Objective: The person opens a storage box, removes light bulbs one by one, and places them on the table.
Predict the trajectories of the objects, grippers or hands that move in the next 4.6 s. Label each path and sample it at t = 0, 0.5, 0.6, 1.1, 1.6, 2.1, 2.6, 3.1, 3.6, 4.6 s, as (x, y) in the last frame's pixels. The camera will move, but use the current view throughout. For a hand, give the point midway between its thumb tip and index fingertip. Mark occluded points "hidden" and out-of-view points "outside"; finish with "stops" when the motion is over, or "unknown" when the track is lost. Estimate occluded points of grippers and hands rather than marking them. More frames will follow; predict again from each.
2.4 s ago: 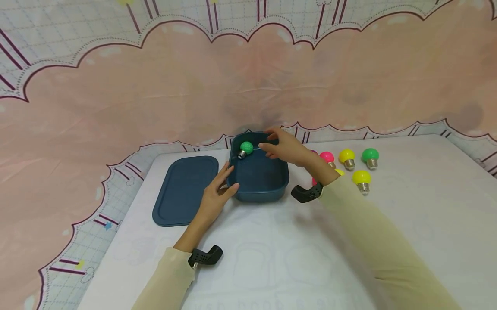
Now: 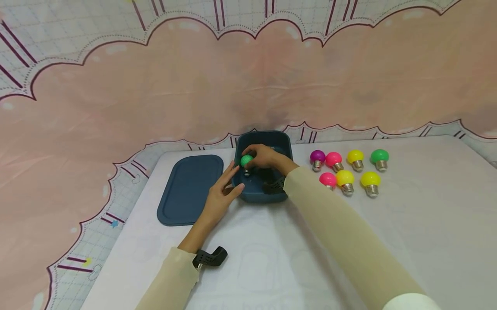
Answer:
green light bulb: (247, 163) (252, 154) (253, 152) (273, 144) (304, 144) (349, 150) (388, 168) (393, 180) (394, 180) (398, 180)
right hand: (239, 160) (242, 152) (243, 150) (263, 142) (294, 141) (338, 148) (377, 164) (382, 176) stops

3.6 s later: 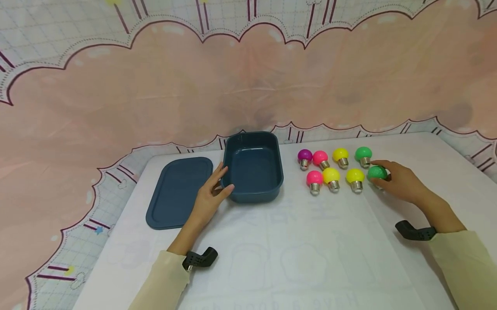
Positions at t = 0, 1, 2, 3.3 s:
left hand: (225, 176) (222, 174) (217, 167) (216, 170)

